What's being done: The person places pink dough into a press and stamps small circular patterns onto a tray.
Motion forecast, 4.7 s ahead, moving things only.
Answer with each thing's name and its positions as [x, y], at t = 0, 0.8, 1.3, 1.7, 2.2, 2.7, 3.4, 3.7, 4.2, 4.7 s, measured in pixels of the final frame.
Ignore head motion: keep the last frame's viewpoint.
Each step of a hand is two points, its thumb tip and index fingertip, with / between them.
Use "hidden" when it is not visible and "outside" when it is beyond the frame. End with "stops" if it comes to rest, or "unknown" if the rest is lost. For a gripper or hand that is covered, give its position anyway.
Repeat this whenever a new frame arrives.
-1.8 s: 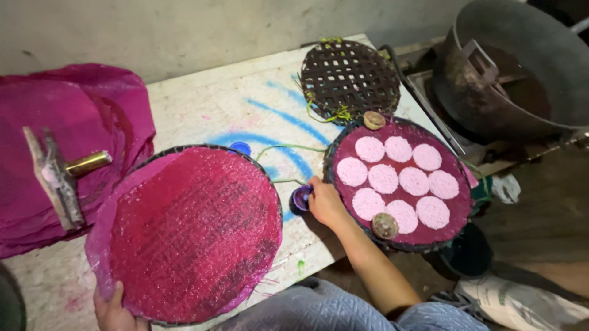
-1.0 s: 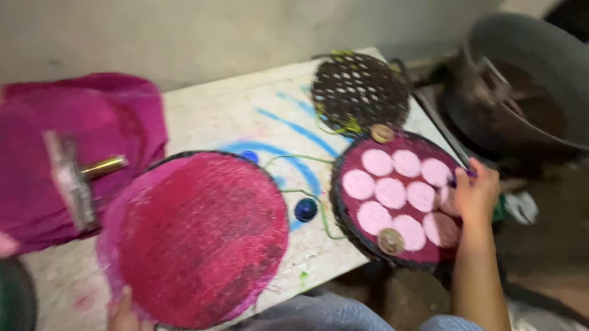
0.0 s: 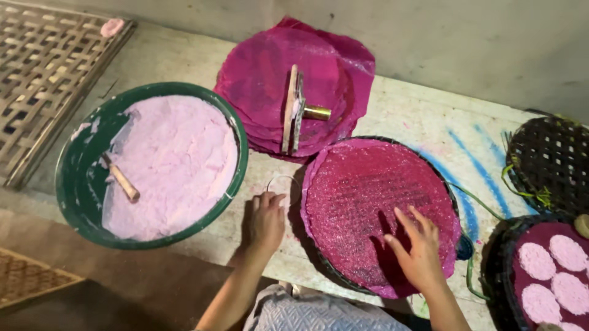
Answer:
metal dough press with brass nozzle: [298, 110] [305, 91] [314, 268] [250, 310] [30, 218] outside [6, 171] [4, 171] [2, 171] [19, 174]
thin white ring mold: [283, 191] [339, 213] [346, 208] stops
wooden-handled spatula: [121, 179] [121, 179] [121, 179] [121, 179] [121, 179] [102, 167] [110, 143] [109, 149] [102, 169] [121, 191]
round woven tray with magenta liner: [380, 216] [374, 196] stops
left hand: [283, 209]/[284, 196] [327, 234]/[328, 231] [327, 272]/[341, 246] [240, 301]/[257, 288] [24, 240]/[67, 230] [21, 183]/[1, 164] [41, 179]/[39, 174] [42, 180]/[38, 175] [40, 182]/[34, 174] [55, 171]/[22, 156]
right hand: [384, 237]/[392, 210] [302, 119]/[304, 116] [367, 284]/[353, 236] outside/[292, 304] [193, 172]/[181, 170] [122, 186]/[119, 174] [126, 160]/[129, 156] [119, 169]/[123, 154] [124, 182]/[125, 167] [146, 200]/[125, 192]

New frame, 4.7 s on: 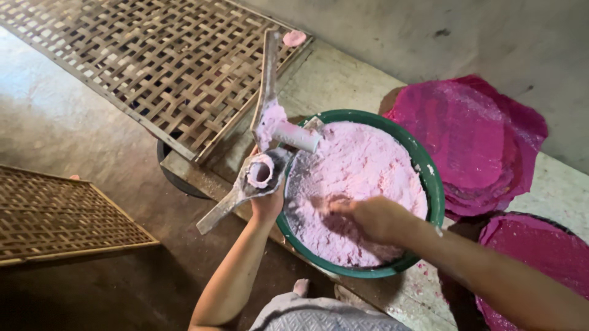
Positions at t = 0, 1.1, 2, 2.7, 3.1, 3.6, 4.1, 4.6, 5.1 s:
metal dough press with brass nozzle: [263, 165] [328, 200] [328, 189] [316, 185] [306, 153] [312, 145] [302, 157] [292, 142] [478, 259]
wooden-handled spatula: [327, 204] [368, 215] hidden [353, 202] [340, 205] [348, 207] [408, 143] [381, 191] [320, 187]
left hand: [283, 170]/[267, 149] [333, 204]/[335, 185] [342, 198]/[349, 177] [320, 186]/[321, 151] [316, 158]/[305, 130] [310, 160]/[307, 141] [304, 183]/[311, 162] [303, 166]/[304, 150] [432, 283]/[449, 252]
right hand: [357, 224]/[330, 207] [395, 232]/[385, 218] [376, 221]/[374, 211] [389, 214]/[377, 201] [350, 217]/[347, 195] [361, 221]/[357, 201] [418, 157]/[415, 140] [388, 203]/[388, 191] outside/[577, 198]

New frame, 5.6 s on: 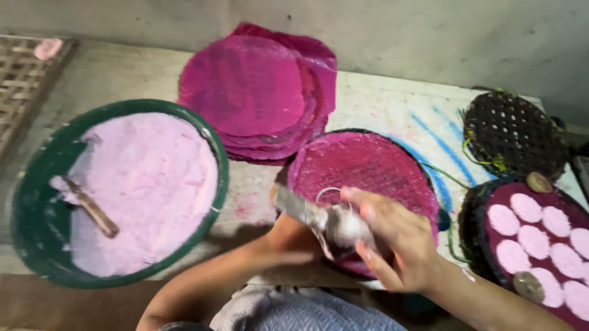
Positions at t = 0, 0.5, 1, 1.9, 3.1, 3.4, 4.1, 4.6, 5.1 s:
metal dough press with brass nozzle: [339, 228] [371, 191] [366, 174] [363, 170] [351, 168] [390, 170] [444, 182] [412, 175] [345, 141]
thin white ring mold: [331, 201] [331, 201] [331, 201] [331, 201] [331, 201] [331, 201] [340, 168] [333, 167] [331, 172]
left hand: [347, 246]/[349, 223] [292, 150]/[327, 107] [301, 141]/[308, 127] [296, 128]/[309, 127] [292, 108]/[316, 112] [335, 195]/[324, 153] [344, 189]/[332, 142] [338, 162]/[320, 124] [276, 101]/[293, 105]
right hand: [359, 246]/[360, 199] [429, 203]/[397, 224] [408, 184]/[398, 214] [394, 179]/[397, 201] [382, 184]/[373, 202] [428, 203]/[393, 197] [474, 223]/[434, 195] [442, 208]/[405, 204] [375, 143]/[380, 175]

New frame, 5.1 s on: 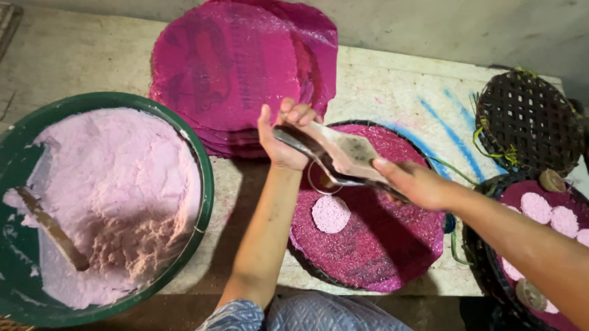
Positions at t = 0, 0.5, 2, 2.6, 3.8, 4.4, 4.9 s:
metal dough press with brass nozzle: [345, 158] [343, 160] [351, 145] [436, 170] [485, 219] outside outside
thin white ring mold: [326, 176] [326, 176] [326, 176] [326, 176] [344, 192] [331, 171] [331, 171]
round woven tray with magenta liner: [366, 207] [366, 207] [366, 207] [367, 212] [357, 186] stops
left hand: [263, 106]/[283, 114] [278, 120]/[290, 124] [301, 121]/[313, 127] [294, 178]/[292, 167] [354, 221]/[333, 165] outside/[381, 322] outside/[195, 327]
right hand: [381, 162]/[384, 194] [375, 164]/[390, 192] [380, 159]/[382, 177] [459, 208]/[420, 211] [496, 265]/[447, 243] outside/[444, 313] outside

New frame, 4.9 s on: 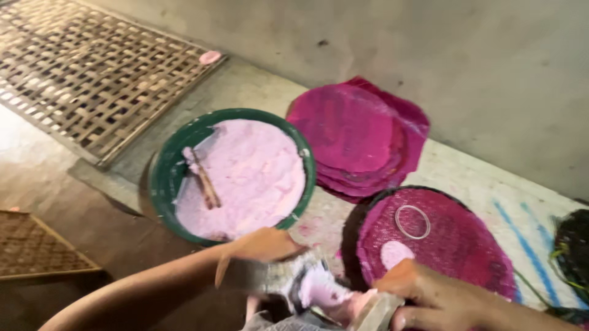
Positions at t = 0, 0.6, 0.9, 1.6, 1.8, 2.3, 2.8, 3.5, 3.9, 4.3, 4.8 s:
metal dough press with brass nozzle: [318, 290] [151, 160] [129, 157] [137, 159] [139, 155] [176, 167] [183, 171] [177, 171] [175, 170] [186, 168] [163, 147]
wooden-handled spatula: [205, 183] [205, 183] [200, 167] [188, 186] [203, 203] [244, 170] [211, 176] [197, 163] [204, 170] [207, 165] [205, 175]
left hand: [283, 287]/[299, 266] [167, 178]/[169, 172] [148, 157]/[133, 146] [156, 156]/[144, 145] [152, 153]/[142, 139] [193, 178]/[189, 147] [186, 177]/[191, 162] [189, 174]/[194, 162] [190, 176]/[190, 159] [198, 178]/[201, 158] [173, 145]/[157, 123]
right hand: [407, 326]/[394, 315] [217, 165]/[227, 140] [206, 176]/[205, 166] [207, 188]/[203, 190] [214, 212]/[201, 205] [248, 174]/[242, 164] [242, 186]/[227, 171] [232, 167]/[217, 158] [225, 177]/[212, 162] [187, 173]/[187, 165] [210, 190]/[206, 167]

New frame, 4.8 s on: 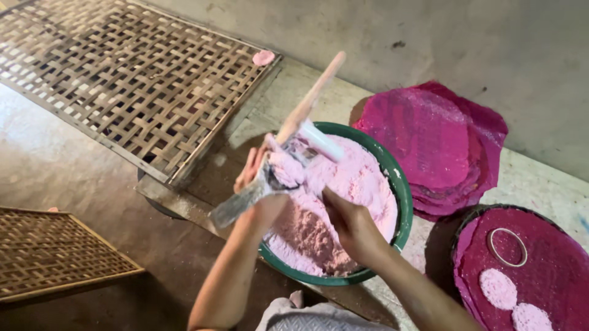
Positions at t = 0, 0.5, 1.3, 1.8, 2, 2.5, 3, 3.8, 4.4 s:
metal dough press with brass nozzle: [280, 167] [287, 159] [340, 152] outside outside outside outside outside [566, 231]
thin white ring mold: [508, 247] [508, 247] [508, 247] [508, 247] [508, 247] [508, 247] [517, 249] [555, 232] [555, 232]
wooden-handled spatula: [320, 196] [328, 199] [333, 211] [337, 219] stops
left hand: [287, 164]/[275, 141] [288, 160]/[278, 124] [343, 183]/[346, 179] outside/[539, 328] outside [576, 297]/outside [514, 264]/[530, 240] [556, 182]/[567, 172] [492, 166]/[508, 165]
right hand: [333, 215]/[325, 188] [341, 216]/[334, 197] [416, 205]/[438, 163] outside outside outside outside outside outside

